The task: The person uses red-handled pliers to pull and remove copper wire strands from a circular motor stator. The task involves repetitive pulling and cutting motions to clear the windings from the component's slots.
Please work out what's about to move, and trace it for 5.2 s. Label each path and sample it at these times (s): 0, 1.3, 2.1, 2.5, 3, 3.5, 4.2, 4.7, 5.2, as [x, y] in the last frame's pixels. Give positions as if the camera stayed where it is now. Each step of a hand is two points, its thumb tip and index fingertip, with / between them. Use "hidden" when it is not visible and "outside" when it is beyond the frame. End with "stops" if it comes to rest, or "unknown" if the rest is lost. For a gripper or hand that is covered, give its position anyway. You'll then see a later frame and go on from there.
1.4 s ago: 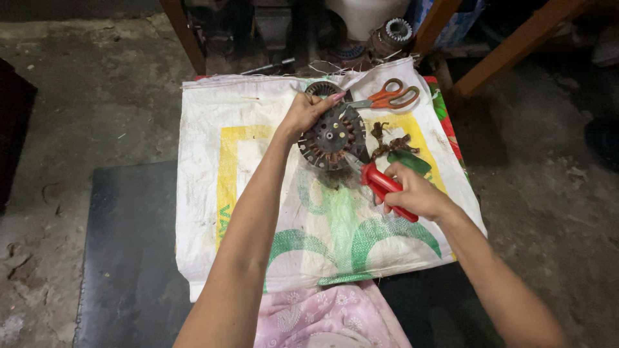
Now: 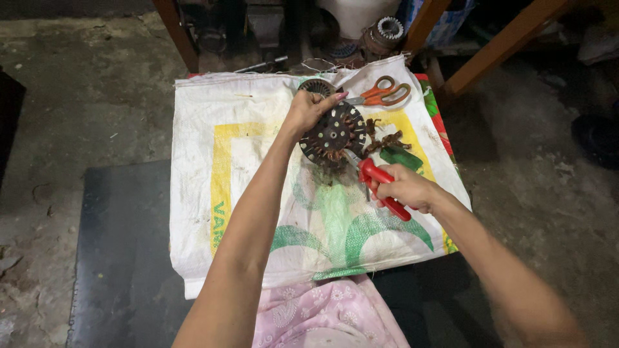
red-handled pliers: [373, 176] [371, 175] [370, 184] stops
right hand: [377, 197]/[373, 190] [388, 191]/[374, 195] [376, 212]/[371, 209] [374, 209]/[369, 206] [368, 202]/[372, 192] [356, 199]/[364, 205] [358, 202]/[358, 197] [375, 213]/[367, 209] [371, 208]/[365, 203]

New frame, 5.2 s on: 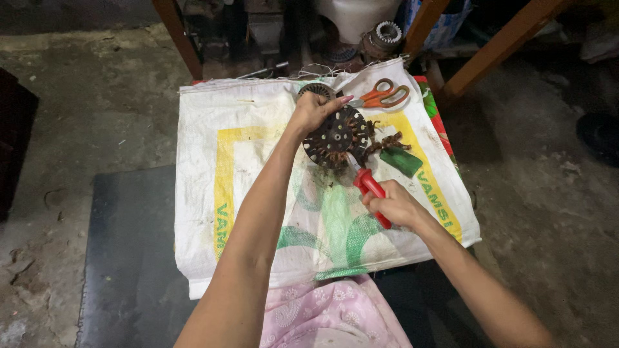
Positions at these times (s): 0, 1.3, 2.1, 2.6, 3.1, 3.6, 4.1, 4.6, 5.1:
right hand: [372, 208]/[367, 203] [352, 208]/[364, 207] [362, 208]/[357, 202] [373, 216]/[364, 212] [368, 211]/[361, 207] [373, 205]/[367, 202] [371, 205]/[371, 201] [369, 201]/[373, 192] [352, 205]/[363, 206]

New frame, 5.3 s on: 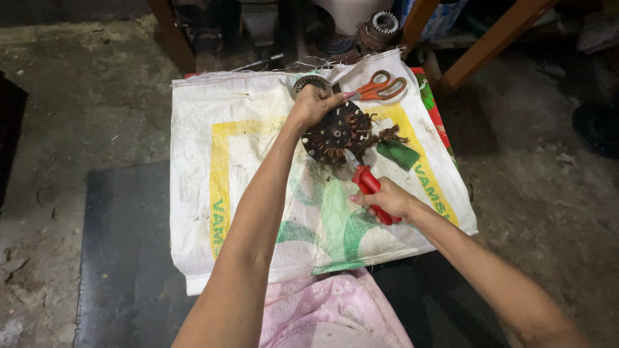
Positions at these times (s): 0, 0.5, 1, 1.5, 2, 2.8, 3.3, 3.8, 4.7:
left hand: [347, 96]/[329, 111] [344, 99]/[332, 113] [342, 97]/[327, 114] [347, 99]/[331, 117] [347, 99]/[337, 113] [352, 97]/[326, 115] [353, 105]/[330, 118] [357, 105]/[330, 114] [347, 97]/[336, 113]
right hand: [352, 200]/[364, 201] [357, 201]/[363, 197] [363, 197]/[362, 198] [375, 208]/[364, 201] [373, 203]/[364, 197] [368, 198]/[372, 182] [367, 197]/[365, 198] [377, 199]/[368, 191] [376, 208]/[368, 200]

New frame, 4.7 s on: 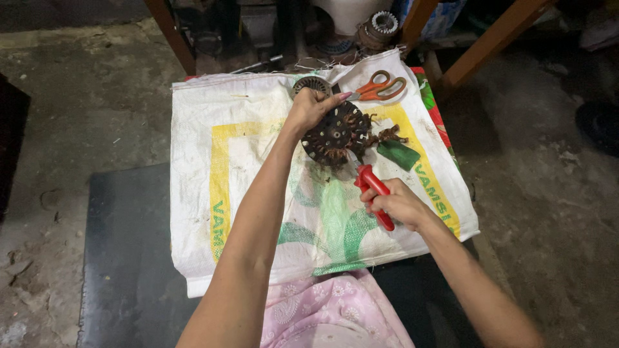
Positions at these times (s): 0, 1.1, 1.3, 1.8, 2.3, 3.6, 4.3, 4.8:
right hand: [374, 208]/[366, 200] [368, 204]/[368, 198] [362, 187]/[373, 183] [353, 199]/[366, 202] [352, 204]/[365, 204] [368, 203]/[367, 201] stops

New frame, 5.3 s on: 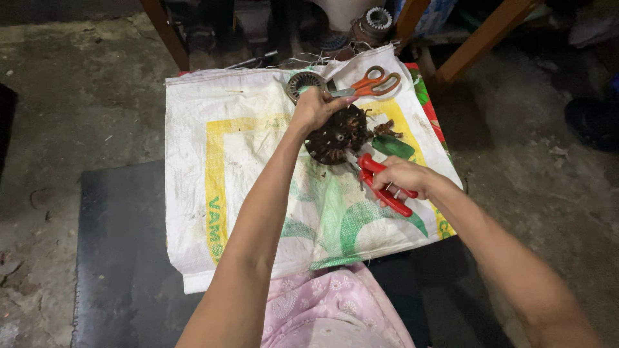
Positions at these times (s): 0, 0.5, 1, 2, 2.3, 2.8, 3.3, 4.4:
round dark motor stator with copper windings: [337, 134] [334, 133] [328, 124] [324, 132] stops
left hand: [352, 101]/[329, 115] [349, 99]/[319, 114] [335, 85]/[324, 105] [338, 96]/[318, 112] stops
right hand: [375, 184]/[375, 186] [362, 189]/[364, 191] [358, 197]/[364, 190] [367, 194]/[356, 192] [375, 201]/[362, 183] [366, 203]/[360, 195] [368, 201]/[364, 196] [352, 192]/[360, 191]

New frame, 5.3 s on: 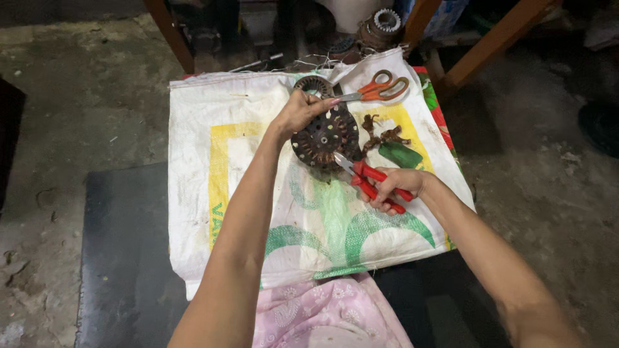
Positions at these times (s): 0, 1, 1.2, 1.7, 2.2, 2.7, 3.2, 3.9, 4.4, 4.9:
left hand: [336, 102]/[330, 115] [344, 100]/[339, 112] [343, 100]/[340, 111] [344, 97]/[337, 112] [345, 97]/[337, 113] [346, 101]/[335, 118] [345, 104]/[326, 119] [348, 112]/[325, 124] [335, 99]/[331, 114] [336, 98]/[331, 116]
right hand: [379, 200]/[368, 198] [375, 210]/[366, 206] [373, 208]/[366, 205] [370, 204]/[368, 201] [360, 191]/[372, 185] [351, 200]/[365, 203] [347, 206]/[363, 202] [369, 189]/[359, 203] [372, 210]/[376, 192] [371, 210]/[365, 207]

